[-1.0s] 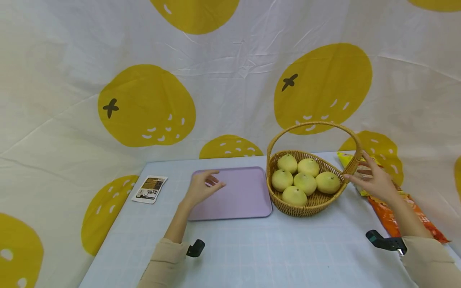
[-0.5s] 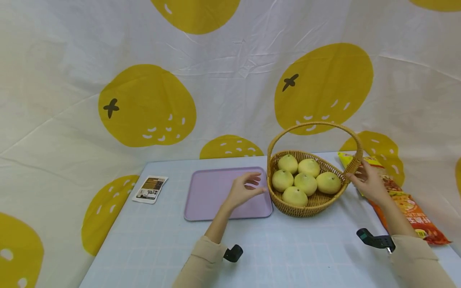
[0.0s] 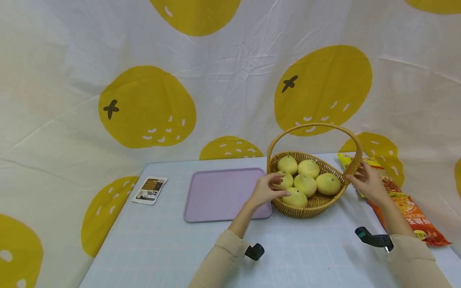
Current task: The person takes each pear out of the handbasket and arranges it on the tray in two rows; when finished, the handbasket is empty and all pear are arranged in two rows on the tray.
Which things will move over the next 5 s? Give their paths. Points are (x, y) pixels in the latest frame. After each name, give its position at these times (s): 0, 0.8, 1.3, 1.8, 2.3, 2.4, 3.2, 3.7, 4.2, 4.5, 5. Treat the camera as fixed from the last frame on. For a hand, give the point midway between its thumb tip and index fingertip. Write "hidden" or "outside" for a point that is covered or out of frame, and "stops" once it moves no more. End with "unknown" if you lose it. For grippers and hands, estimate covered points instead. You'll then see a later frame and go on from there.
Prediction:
yellow pear: (295, 198) (296, 198) (296, 198) (296, 198) (296, 198) (297, 198) (290, 190) (255, 189) (213, 183) (204, 179) (199, 174)
left hand: (288, 185) (299, 197) (299, 197) (300, 198) (300, 197) (300, 197) (290, 186) (253, 184) (210, 178) (200, 173) (195, 168)

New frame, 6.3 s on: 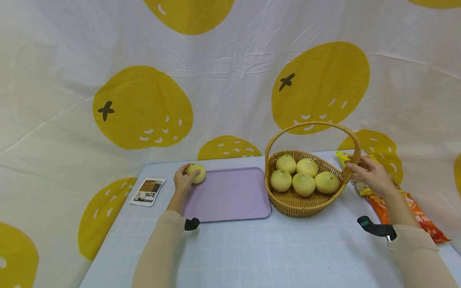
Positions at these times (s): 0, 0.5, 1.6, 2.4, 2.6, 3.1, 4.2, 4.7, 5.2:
yellow pear: (281, 181) (281, 181) (281, 181) (282, 180) (283, 181) (286, 184) (288, 185) (285, 184) (271, 185)
left hand: (192, 168) (190, 166) (260, 173) (289, 175) (291, 176) (289, 183) (291, 183) (285, 180) (267, 182)

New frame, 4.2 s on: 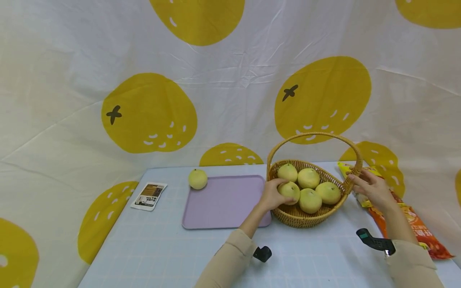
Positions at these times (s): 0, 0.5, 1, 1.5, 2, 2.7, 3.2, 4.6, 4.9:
yellow pear: (289, 193) (287, 192) (272, 192) (238, 189) (221, 184) (221, 188) (219, 186) (219, 178) (219, 178)
left hand: (293, 191) (286, 188) (269, 189) (236, 187) (219, 180) (219, 185) (216, 186) (214, 180) (214, 181)

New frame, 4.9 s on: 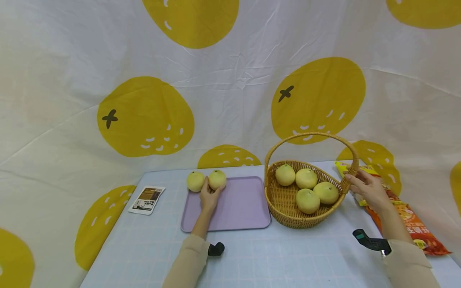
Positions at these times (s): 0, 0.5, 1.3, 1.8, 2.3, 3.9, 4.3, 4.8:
yellow pear: (308, 201) (308, 201) (308, 201) (308, 201) (305, 199) (278, 190) (244, 185) (241, 182)
left hand: (212, 183) (212, 185) (274, 195) (301, 198) (310, 196) (275, 187) (241, 181) (242, 178)

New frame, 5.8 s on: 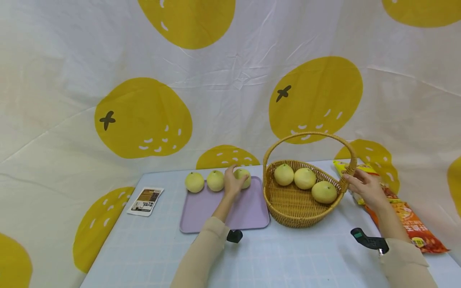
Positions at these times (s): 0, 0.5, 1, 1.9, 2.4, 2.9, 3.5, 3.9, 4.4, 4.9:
yellow pear: (324, 192) (324, 192) (324, 192) (324, 192) (324, 192) (315, 204) (312, 201) (294, 194) (258, 197) (207, 210)
left hand: (242, 171) (261, 172) (288, 179) (317, 180) (322, 176) (321, 201) (318, 200) (294, 190) (254, 193) (206, 206)

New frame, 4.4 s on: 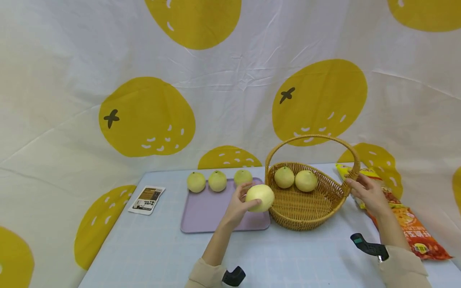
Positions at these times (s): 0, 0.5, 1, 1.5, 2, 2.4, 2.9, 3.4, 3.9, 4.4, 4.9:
yellow pear: (260, 198) (208, 209) (192, 216) stops
left hand: (256, 193) (207, 206) (190, 214) (186, 214) (189, 214) (186, 216) (182, 215) (181, 208) (207, 192) (238, 192) (278, 183)

